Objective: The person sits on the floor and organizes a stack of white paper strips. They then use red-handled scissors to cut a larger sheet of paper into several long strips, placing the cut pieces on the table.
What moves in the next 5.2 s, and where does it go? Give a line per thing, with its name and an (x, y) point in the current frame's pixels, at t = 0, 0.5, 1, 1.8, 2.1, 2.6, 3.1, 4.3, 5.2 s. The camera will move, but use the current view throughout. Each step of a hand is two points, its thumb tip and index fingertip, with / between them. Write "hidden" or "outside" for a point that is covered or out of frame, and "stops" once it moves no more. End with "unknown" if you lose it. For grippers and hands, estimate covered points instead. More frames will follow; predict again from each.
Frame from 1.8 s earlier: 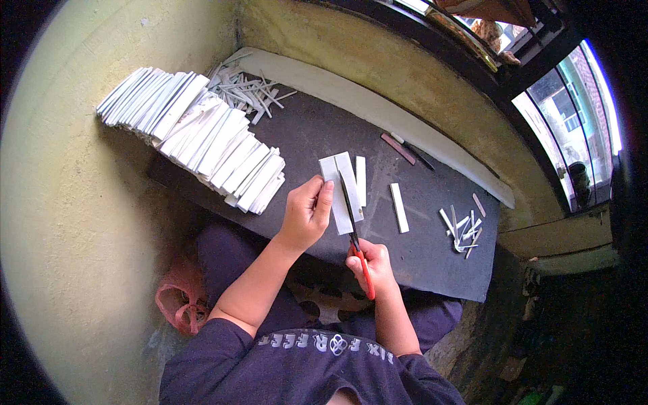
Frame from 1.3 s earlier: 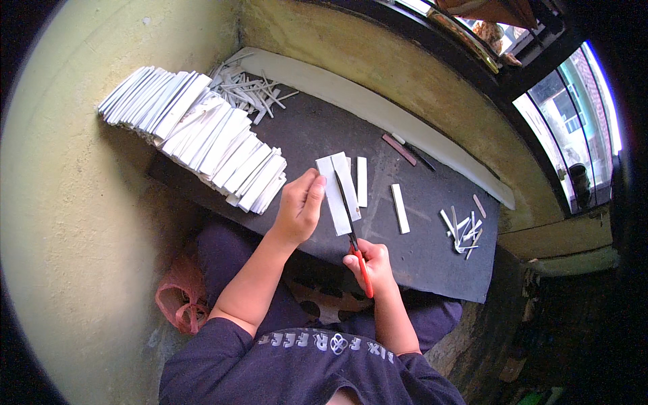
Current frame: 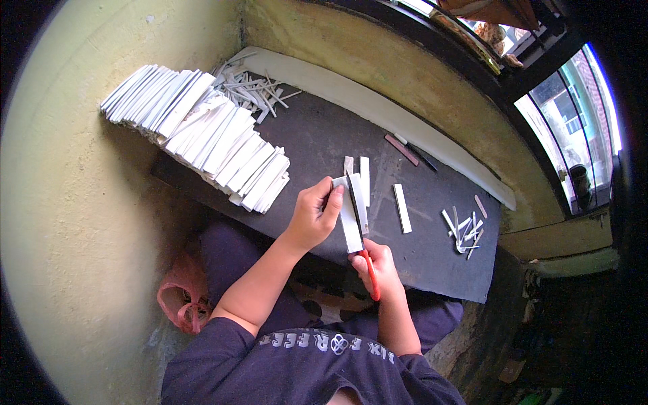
red-handled scissors: (363, 247) (362, 245) (360, 242) (355, 234) (366, 235) (363, 235) (362, 234) (429, 255) (440, 253)
white paper piece: (350, 214) (346, 213) (344, 211) (338, 208) (355, 227) (351, 227) (349, 226) (353, 239) (412, 259)
left hand: (342, 189)/(334, 201) (339, 187)/(332, 201) (336, 183)/(328, 198) (331, 179)/(329, 192) (352, 198)/(354, 206) (350, 197)/(346, 210) (350, 197)/(348, 209) (360, 206)/(361, 214) (410, 242)/(411, 232)
right hand: (345, 259)/(356, 258) (343, 254)/(356, 259) (343, 251)/(354, 256) (344, 243)/(355, 252) (358, 245)/(359, 253) (356, 245)/(359, 253) (355, 244)/(358, 252) (413, 260)/(425, 266) (438, 269)/(448, 256)

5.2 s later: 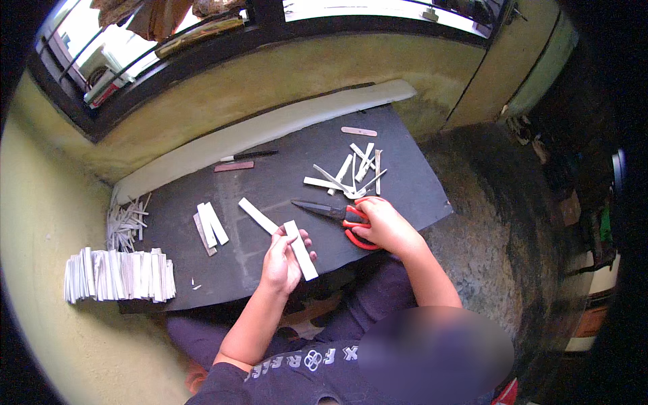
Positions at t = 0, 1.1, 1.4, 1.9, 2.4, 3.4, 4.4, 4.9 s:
white paper piece: (301, 250) (286, 228) stops
bunch of thin paper scraps: (349, 174) (350, 165) (344, 162) (342, 166) (341, 160) (348, 160) (163, 221) (130, 221)
left hand: (291, 236)/(290, 225) (341, 179)/(329, 169) (345, 177)/(331, 160) (337, 173)/(336, 168) (339, 172)/(337, 166) (343, 169)/(350, 167) (175, 245)/(177, 227) (149, 266)/(138, 246)
right hand: (357, 228)/(358, 208) (355, 169)/(369, 150) (353, 173)/(353, 158) (344, 184)/(348, 164) (346, 177)/(346, 158) (354, 170)/(350, 155) (182, 238)/(167, 219) (132, 228)/(131, 218)

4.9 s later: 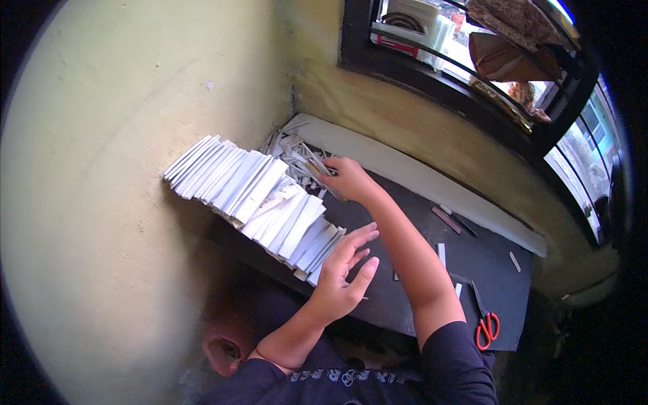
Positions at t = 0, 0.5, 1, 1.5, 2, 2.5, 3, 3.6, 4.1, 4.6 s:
small stack of white paper strips: (412, 254) (412, 254) (409, 253) (410, 254) (409, 253) (401, 249) (398, 253) (402, 252) (416, 253) (441, 257)
left hand: (371, 260)/(372, 230) (363, 252)/(364, 227) (397, 264)/(400, 247) (394, 264)/(395, 250) (394, 261)/(396, 248) (391, 256)/(391, 244) (392, 263)/(393, 249) (390, 259)/(389, 242) (396, 262)/(395, 247) (404, 268)/(403, 251)
right hand: (319, 181)/(319, 168) (330, 173)/(329, 157) (410, 254)/(420, 245) (409, 257)/(416, 244) (408, 257)/(418, 241) (403, 249)/(407, 241) (401, 259)/(409, 250) (404, 268)/(411, 254) (418, 268)/(425, 256) (439, 268)/(447, 260)

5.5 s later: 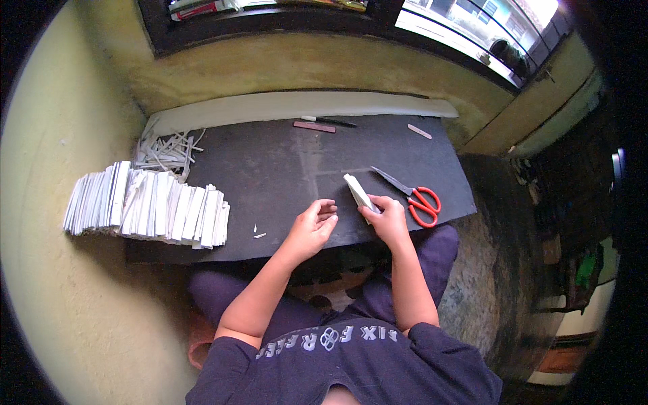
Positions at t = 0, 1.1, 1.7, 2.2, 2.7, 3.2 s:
small stack of white paper strips: (360, 194) (316, 223) (310, 223) (290, 233) (227, 205) (214, 216)
left hand: (335, 217)/(332, 202) (323, 202)/(335, 209) (320, 204)/(330, 209) (311, 232)/(320, 226) (222, 239)/(218, 227) (212, 258)/(210, 246)
right hand: (361, 210)/(368, 196) (331, 264)/(318, 179) (320, 260)/(293, 191) (305, 221)/(289, 194) (230, 175)/(224, 168) (210, 187)/(214, 186)

